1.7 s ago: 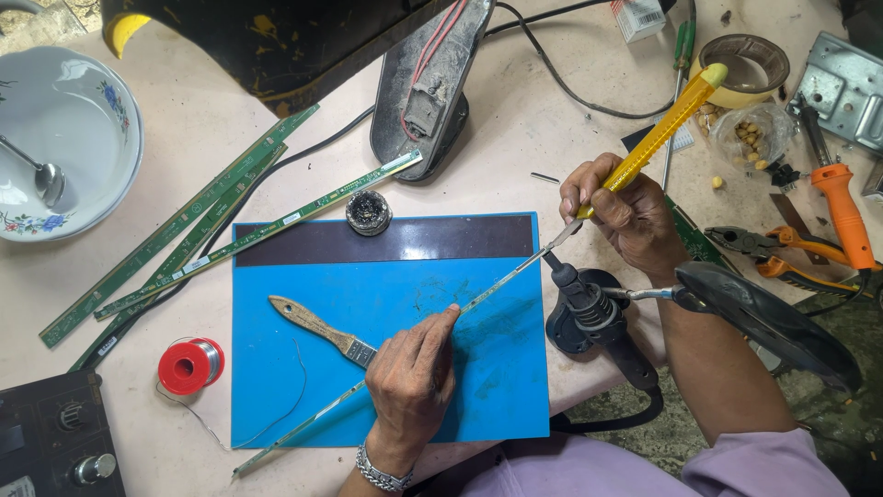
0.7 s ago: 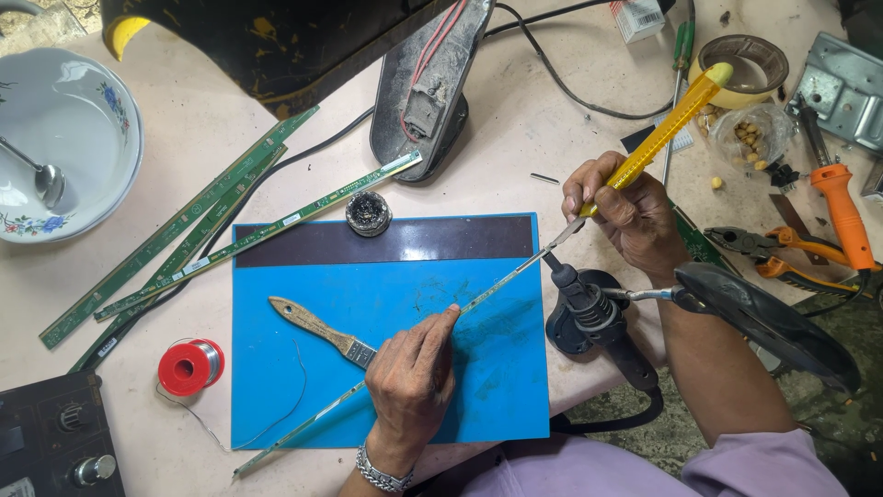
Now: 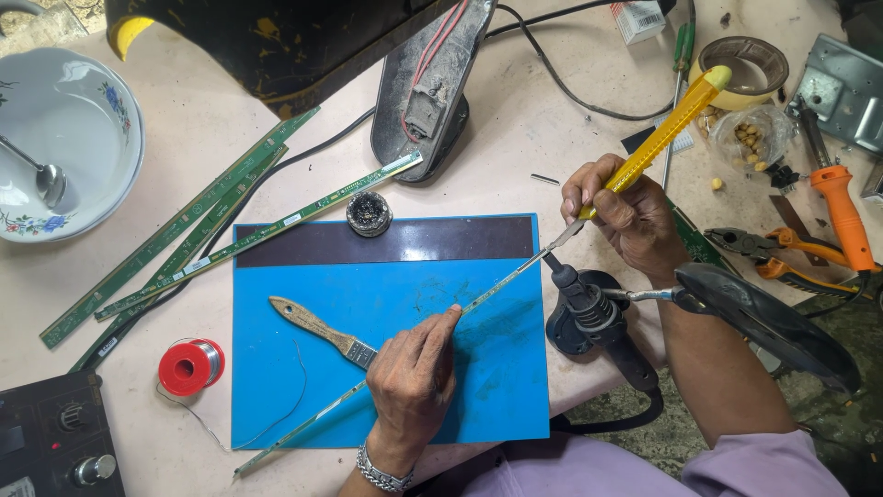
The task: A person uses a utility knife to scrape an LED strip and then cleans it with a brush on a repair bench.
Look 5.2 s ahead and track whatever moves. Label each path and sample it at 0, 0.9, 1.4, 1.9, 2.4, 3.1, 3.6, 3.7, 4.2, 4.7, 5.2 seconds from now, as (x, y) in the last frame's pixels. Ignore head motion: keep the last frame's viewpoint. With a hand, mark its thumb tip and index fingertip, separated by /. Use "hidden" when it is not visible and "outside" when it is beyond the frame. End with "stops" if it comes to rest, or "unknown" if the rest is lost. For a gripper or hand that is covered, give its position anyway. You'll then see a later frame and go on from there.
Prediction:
yellow utility knife: (648, 152) (649, 152) (647, 152) (650, 151) (651, 151) (670, 147) (674, 146) (673, 146) (677, 146) stops
long green circuit strip with pale back: (395, 359) (395, 359) (394, 359) (395, 359) (395, 360) (409, 353) (413, 350) stops
left hand: (443, 330)/(455, 307) (443, 330)/(455, 307) (444, 328)/(456, 306) (444, 328)/(457, 306) (445, 328)/(458, 306) (457, 321)/(468, 299) (462, 317)/(472, 297) (460, 317)/(472, 295) (465, 315)/(474, 293) stops
right hand: (593, 198)/(587, 201) (594, 200)/(587, 203) (593, 199)/(587, 201) (595, 197)/(589, 200) (594, 199)/(588, 200) (612, 191)/(606, 194) (617, 187)/(611, 192) (618, 185)/(612, 190) (621, 183)/(616, 188) stops

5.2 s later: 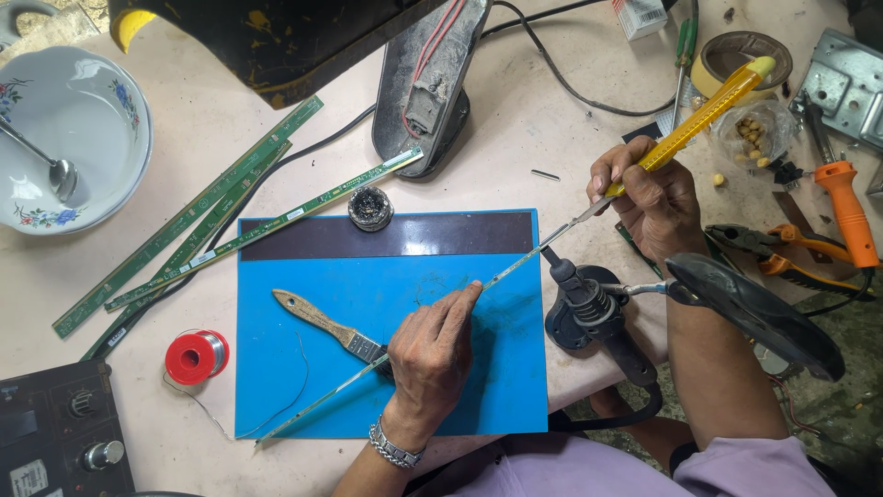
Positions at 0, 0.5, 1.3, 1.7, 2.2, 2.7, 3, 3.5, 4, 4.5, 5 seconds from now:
long green circuit strip with pale back: (414, 337) (414, 337) (414, 337) (413, 339) (412, 340) (411, 340) (408, 343) (408, 342) (405, 344) (404, 344) (399, 348)
left hand: (467, 305)/(476, 285) (469, 305)/(477, 283) (466, 305)/(476, 285) (465, 308)/(475, 287) (462, 310)/(471, 288) (462, 310)/(471, 290) (458, 314)/(469, 292) (458, 313)/(468, 291) (452, 316)/(462, 292) (453, 316)/(462, 293) (446, 319)/(456, 297)
right hand: (623, 174)/(619, 182) (625, 175)/(620, 180) (626, 174)/(620, 180) (624, 177)/(618, 183) (618, 179)/(611, 184) (615, 180)/(609, 185) (611, 183)/(606, 186) (611, 182)/(605, 186) (610, 185)/(603, 190) (607, 187)/(603, 192) (615, 185)/(606, 185)

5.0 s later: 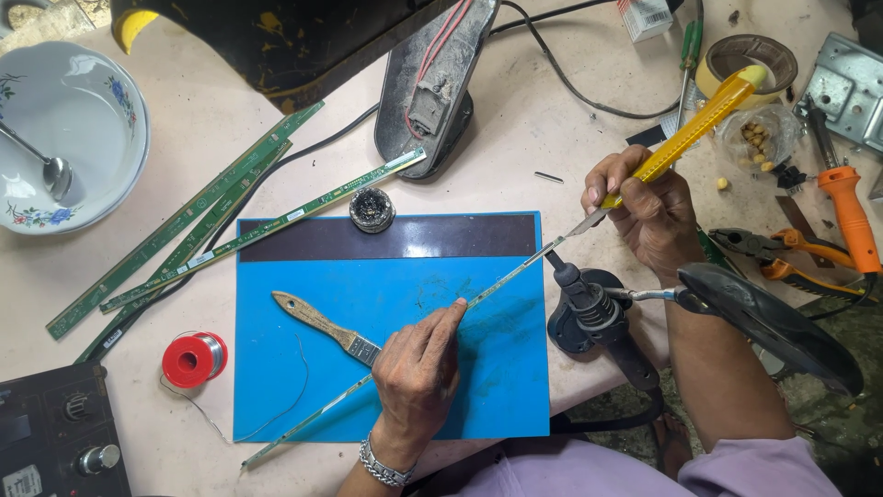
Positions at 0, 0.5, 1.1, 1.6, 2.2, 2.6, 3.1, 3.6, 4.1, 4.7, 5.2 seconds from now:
yellow utility knife: (672, 148) (666, 151) (660, 151) (685, 144) (663, 152) (666, 149) (671, 150) (663, 150) (665, 148) (656, 154) (653, 155)
right hand: (622, 190)/(613, 189) (612, 197)/(606, 197) (597, 203)/(594, 202) (619, 188)/(614, 188) (599, 202)/(593, 202) (604, 195)/(601, 199) (623, 188)/(621, 168) (612, 193)/(616, 178) (616, 186)/(620, 176) (605, 194)/(604, 184) (601, 197)/(601, 185)

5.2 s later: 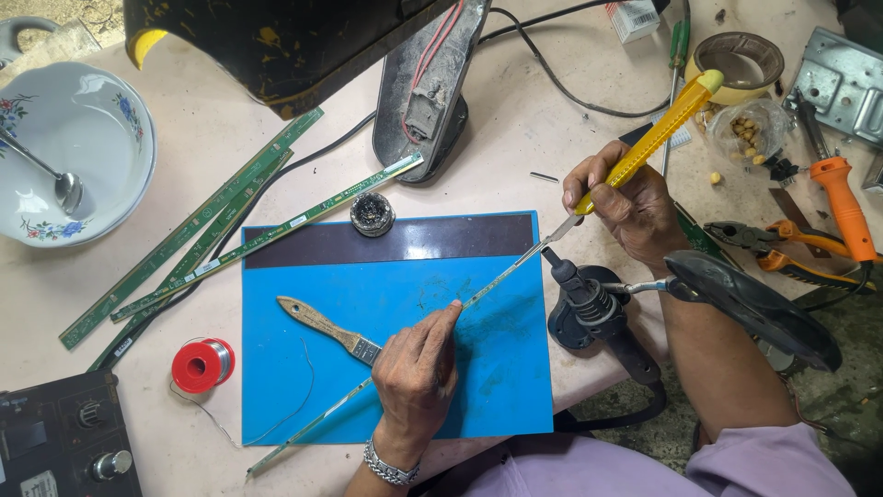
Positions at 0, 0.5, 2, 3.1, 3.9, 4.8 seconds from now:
yellow utility knife: (642, 150) (646, 148) (669, 145) stops
long green circuit strip with pale back: (399, 358) (402, 353) (413, 344) stops
left hand: (445, 328)/(456, 304) (448, 323)/(459, 300) (460, 312)/(473, 291) stops
right hand: (593, 193)/(593, 182) (599, 191)/(599, 181) (618, 187)/(621, 175) stops

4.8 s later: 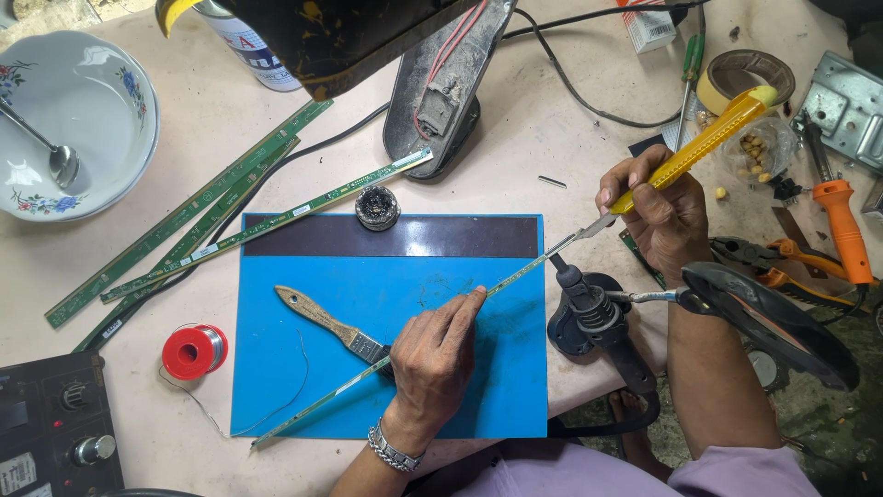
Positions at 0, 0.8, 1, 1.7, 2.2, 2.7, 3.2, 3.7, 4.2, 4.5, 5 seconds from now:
yellow utility knife: (683, 159) (687, 158) (687, 159) (704, 170) (710, 169) (708, 165) (712, 163) (744, 159) (618, 167) (601, 222) (601, 222)
long green circuit strip with pale back: (414, 341) (415, 340) (415, 341) (344, 346) (340, 339) (340, 339) (340, 339) (340, 339) (340, 339) (294, 351) (287, 353)
small thin metal connector: hidden hidden (538, 263) (538, 263) (534, 279) (527, 266) (527, 231) (517, 204) stops
left hand: (465, 309)/(480, 290) (464, 312)/(478, 290) (463, 311)/(478, 290) (394, 297)/(380, 270) (520, 278)/(508, 272) (513, 271)/(504, 267) (513, 237)/(505, 232) outside (313, 465)/(323, 443) (298, 385)/(277, 363) (264, 401)/(262, 380)
right hand: (632, 192)/(636, 186) (636, 191)/(639, 185) (635, 191)/(638, 184) (628, 163)/(644, 155) (635, 163)/(650, 156) (631, 162)/(646, 151) (638, 156)/(651, 147) (670, 139)/(680, 134) (596, 162)/(588, 140) (616, 189)/(604, 165) (670, 311)/(661, 297)

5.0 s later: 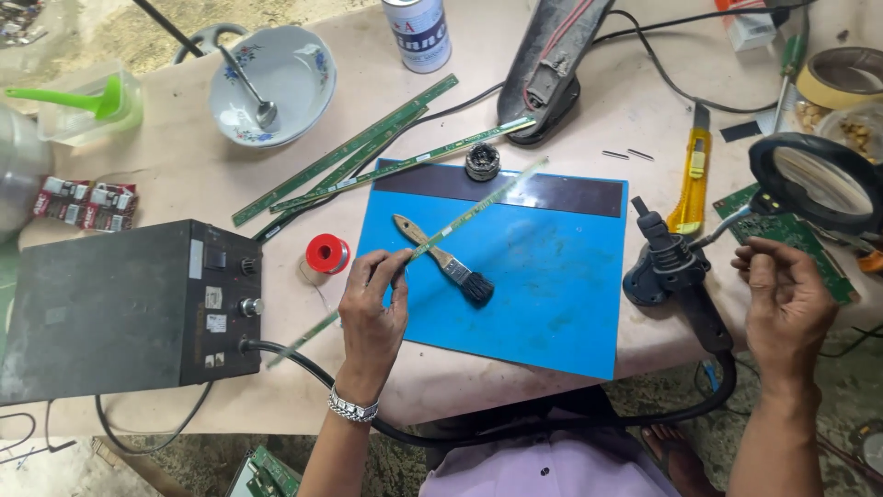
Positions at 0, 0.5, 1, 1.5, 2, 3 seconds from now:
long green circuit strip with pale back: (411, 258) (401, 273) (363, 236) (378, 232) stops
long green circuit strip with white labels: (403, 166) (403, 166) (403, 166) (399, 184) (400, 182) (405, 204)
left hand: (399, 272)/(405, 249) (395, 284)/(400, 263) (374, 214)/(374, 190) (398, 184)/(404, 173) (387, 193)/(394, 183) (398, 223)/(387, 200)

